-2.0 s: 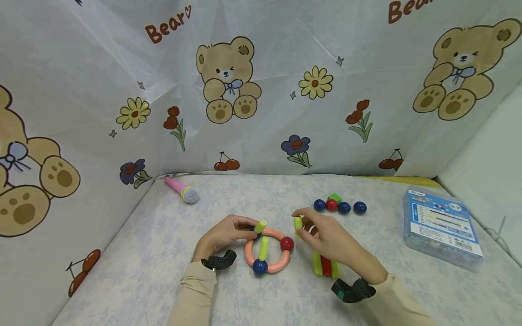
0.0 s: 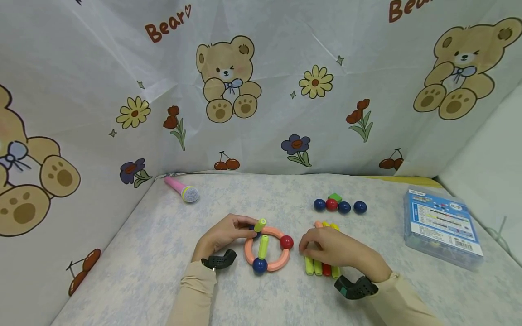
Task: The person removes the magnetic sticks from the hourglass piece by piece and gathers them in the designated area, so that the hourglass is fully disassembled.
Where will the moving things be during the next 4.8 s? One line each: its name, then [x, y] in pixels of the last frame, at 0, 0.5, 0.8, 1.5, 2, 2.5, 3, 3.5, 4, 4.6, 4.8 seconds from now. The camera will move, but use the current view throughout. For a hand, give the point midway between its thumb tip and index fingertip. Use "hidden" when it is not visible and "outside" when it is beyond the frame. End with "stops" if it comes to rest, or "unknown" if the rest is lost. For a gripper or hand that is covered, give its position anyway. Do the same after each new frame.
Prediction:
light green straight magnetic stick: [263, 246] [263, 246] [266, 250] [267, 257] [269, 254] [278, 242] [307, 234] [334, 246] [346, 260] [344, 267] [344, 269]
right hand: [305, 254] [277, 244] [273, 250] [265, 262] [269, 260] [277, 249] [310, 233] [335, 243] [346, 256] [348, 261] [346, 260]

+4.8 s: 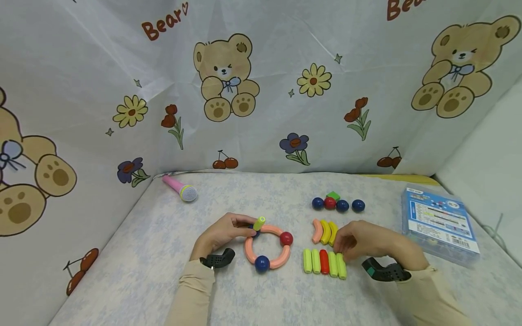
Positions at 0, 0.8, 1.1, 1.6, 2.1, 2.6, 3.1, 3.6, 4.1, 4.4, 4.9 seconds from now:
light green straight magnetic stick: [259, 223] [262, 234] [261, 238] [265, 241] [267, 241] [284, 237] [296, 259] [299, 261] stops
red magnetic ball: [286, 238] [289, 240] hidden hidden hidden [285, 249] [280, 244] stops
blue magnetic ball: [262, 263] [264, 269] [259, 274] [259, 274] [256, 272] [253, 266] [249, 262] stops
pink curved magnetic stick: [281, 259] [282, 265] [276, 273] [277, 274] [276, 272] [274, 267] [270, 263] stops
left hand: [262, 230] [263, 239] [263, 240] [264, 241] [264, 237] [262, 230] [257, 228] stops
right hand: [344, 259] [279, 240] [268, 241] [269, 248] [271, 244] [288, 237] [298, 253] [297, 257] [293, 252] [281, 249] [281, 252]

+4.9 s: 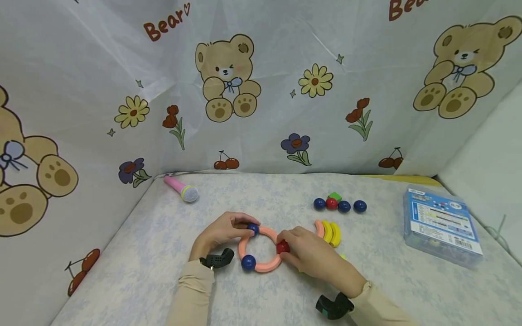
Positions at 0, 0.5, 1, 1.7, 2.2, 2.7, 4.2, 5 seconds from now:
red magnetic ball: [282, 247] [287, 235] [320, 204] [376, 205] stops
pink curved magnetic stick: [268, 266] [267, 265] [267, 265] [267, 265] [267, 265] [267, 265] [265, 273] [289, 237]
right hand: [282, 253] [285, 240] [323, 205] [379, 202] [375, 204] [332, 206] [264, 282] [288, 241]

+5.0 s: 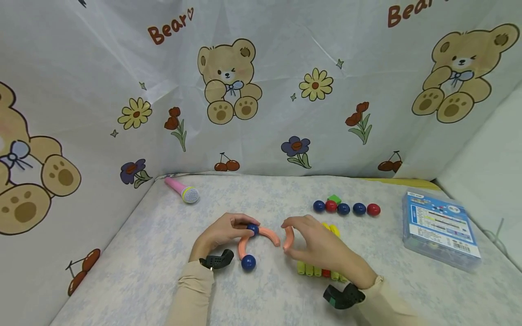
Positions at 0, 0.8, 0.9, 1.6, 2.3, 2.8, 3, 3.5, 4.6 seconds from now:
blue magnetic ball: [248, 262] [248, 262] [248, 262] [245, 266] [244, 268] [249, 265] [249, 266] [250, 264] [268, 257]
pink curved magnetic stick: [289, 238] [310, 231] stops
pink curved magnetic stick: [270, 235] [270, 235] [270, 235] [271, 241] [270, 246] [271, 249] [273, 250] [284, 237] [301, 225]
pink curved magnetic stick: [242, 245] [242, 245] [242, 245] [242, 249] [242, 250] [244, 248] [244, 248] [244, 248] [253, 246]
right hand: [287, 243] [310, 230] [310, 231] [280, 249] [272, 255] [272, 262] [274, 264] [283, 240] [273, 254]

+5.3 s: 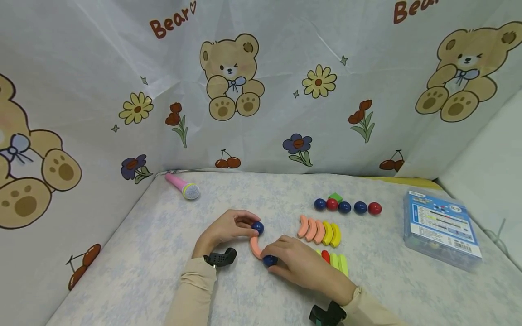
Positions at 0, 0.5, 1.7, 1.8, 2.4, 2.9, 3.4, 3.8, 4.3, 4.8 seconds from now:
blue magnetic ball: [270, 260] [280, 242] [308, 204] stops
pink curved magnetic stick: [255, 247] [255, 246] [260, 247] [258, 245] [256, 255] [262, 258] [266, 246] [278, 235] [292, 222] [295, 227]
right hand: [267, 267] [278, 247] [271, 241] [265, 252] [264, 256] [266, 255] [274, 246] [270, 251] [292, 231] [289, 231]

